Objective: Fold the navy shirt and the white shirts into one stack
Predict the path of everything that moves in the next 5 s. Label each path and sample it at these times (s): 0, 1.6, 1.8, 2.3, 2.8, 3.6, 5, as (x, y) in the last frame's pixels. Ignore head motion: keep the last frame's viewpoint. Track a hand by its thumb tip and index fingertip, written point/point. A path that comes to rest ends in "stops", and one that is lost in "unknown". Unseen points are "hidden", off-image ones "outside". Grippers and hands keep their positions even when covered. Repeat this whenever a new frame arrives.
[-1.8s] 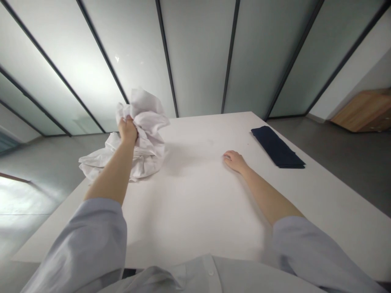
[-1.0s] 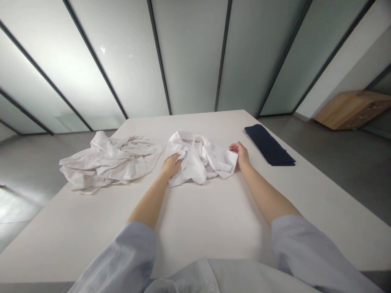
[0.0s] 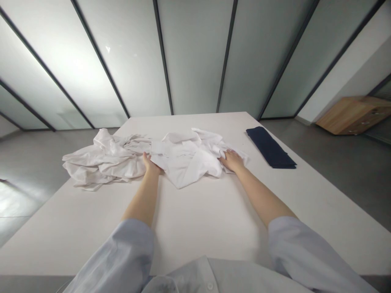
white button-up shirt: (191, 158) (207, 169) (207, 162) (203, 149) (202, 153) (202, 160) (208, 163)
left hand: (148, 148)/(158, 145) (206, 161)/(202, 152) (201, 157)/(198, 144) (197, 161)/(191, 155) (188, 162)/(181, 153) (185, 157)/(178, 151) (137, 137)/(134, 131)
right hand: (219, 158)/(221, 153) (189, 188)/(184, 182) (194, 178)/(190, 171) (203, 152)/(208, 148) (216, 160)/(224, 152) unknown

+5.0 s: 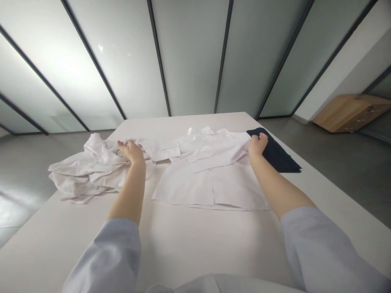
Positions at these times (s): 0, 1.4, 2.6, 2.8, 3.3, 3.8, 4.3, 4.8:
white button-up shirt: (208, 167) (204, 176) (202, 177) (202, 177) (203, 187) (204, 188) (205, 197) (203, 189)
left hand: (132, 141)/(128, 135) (186, 168)/(175, 156) (187, 163)/(179, 155) (187, 164)/(180, 155) (190, 172)/(185, 161) (189, 159)/(183, 152) (193, 160)/(189, 154) (188, 150)/(182, 144)

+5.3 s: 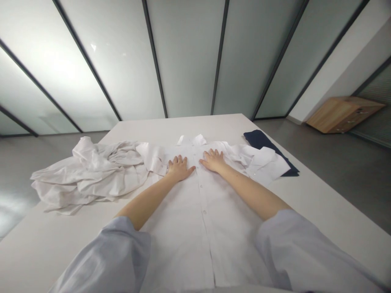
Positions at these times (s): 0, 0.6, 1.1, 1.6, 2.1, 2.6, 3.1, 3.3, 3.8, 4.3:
white button-up shirt: (202, 197) (201, 186) (200, 185) (199, 185) (201, 185) stops
left hand: (194, 166)/(185, 157) (194, 159)/(186, 151) (193, 166)/(187, 157) (188, 171)/(180, 161) (185, 170)/(180, 162) (185, 170)/(180, 162) (184, 170)/(181, 162) (184, 171)/(181, 162) (189, 169)/(186, 162) (190, 179)/(192, 176)
right hand: (200, 160)/(204, 152) (202, 153)/(204, 149) (211, 160)/(215, 154) (211, 160)/(214, 154) (230, 156)/(227, 153) (255, 161)/(253, 161) (253, 143)/(249, 145) (243, 164)/(244, 164) (238, 146)/(239, 149) (207, 165)/(204, 165)

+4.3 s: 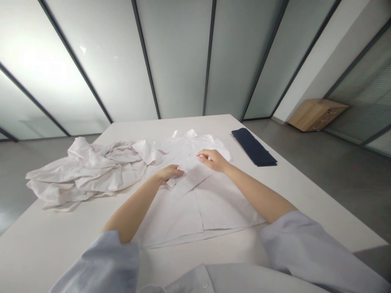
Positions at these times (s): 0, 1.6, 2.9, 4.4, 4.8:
white button-up shirt: (195, 179) (193, 180) (192, 181) (192, 172) (191, 175)
left hand: (184, 173)/(186, 171) (154, 183)/(154, 183) (177, 174)/(176, 165) (173, 166)/(171, 163) (172, 168)/(172, 162)
right hand: (199, 159)/(197, 159) (229, 153)/(227, 154) (202, 147)/(207, 143) (199, 159)/(201, 152) (204, 159)/(203, 157)

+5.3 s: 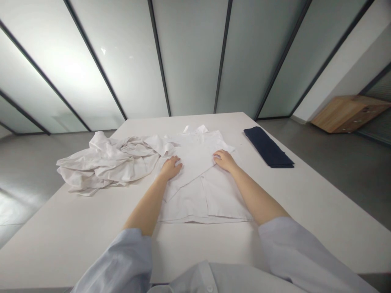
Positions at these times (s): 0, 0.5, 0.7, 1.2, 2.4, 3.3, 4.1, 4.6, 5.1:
left hand: (180, 165)/(180, 159) (180, 166)/(181, 160) (180, 166)/(181, 160) (175, 161)/(174, 155) (175, 151)/(183, 148) (175, 157)/(175, 154) (177, 155)/(174, 152) (161, 149)/(160, 149) (161, 154)/(165, 148)
right hand: (215, 158)/(212, 156) (215, 158)/(212, 156) (215, 158)/(212, 156) (215, 158)/(212, 156) (192, 143)/(189, 146) (235, 151)/(228, 147) (221, 167)/(225, 163) (234, 149)/(237, 150) (241, 166)/(233, 164)

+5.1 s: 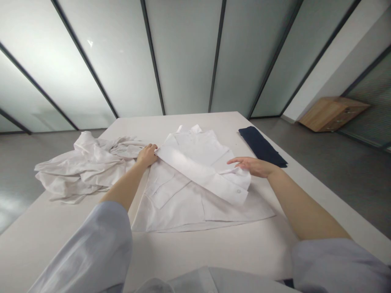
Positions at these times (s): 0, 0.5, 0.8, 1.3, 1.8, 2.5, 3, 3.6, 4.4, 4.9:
left hand: (155, 156)/(158, 149) (158, 152)/(163, 148) (165, 151)/(164, 156) (177, 147)/(182, 143) (171, 137)/(172, 137) (168, 153)/(166, 145) (158, 155)/(159, 152) (156, 156)/(159, 155) (166, 137)/(164, 140) (177, 150)/(171, 144)
right hand: (237, 168)/(229, 166) (199, 166)/(204, 169) (196, 166)/(197, 165) (210, 174)/(209, 176) (224, 170)/(222, 171) (233, 167)/(231, 167) (215, 161)/(214, 155) (220, 160)/(219, 159) (216, 140)/(215, 142) (207, 149)/(210, 144)

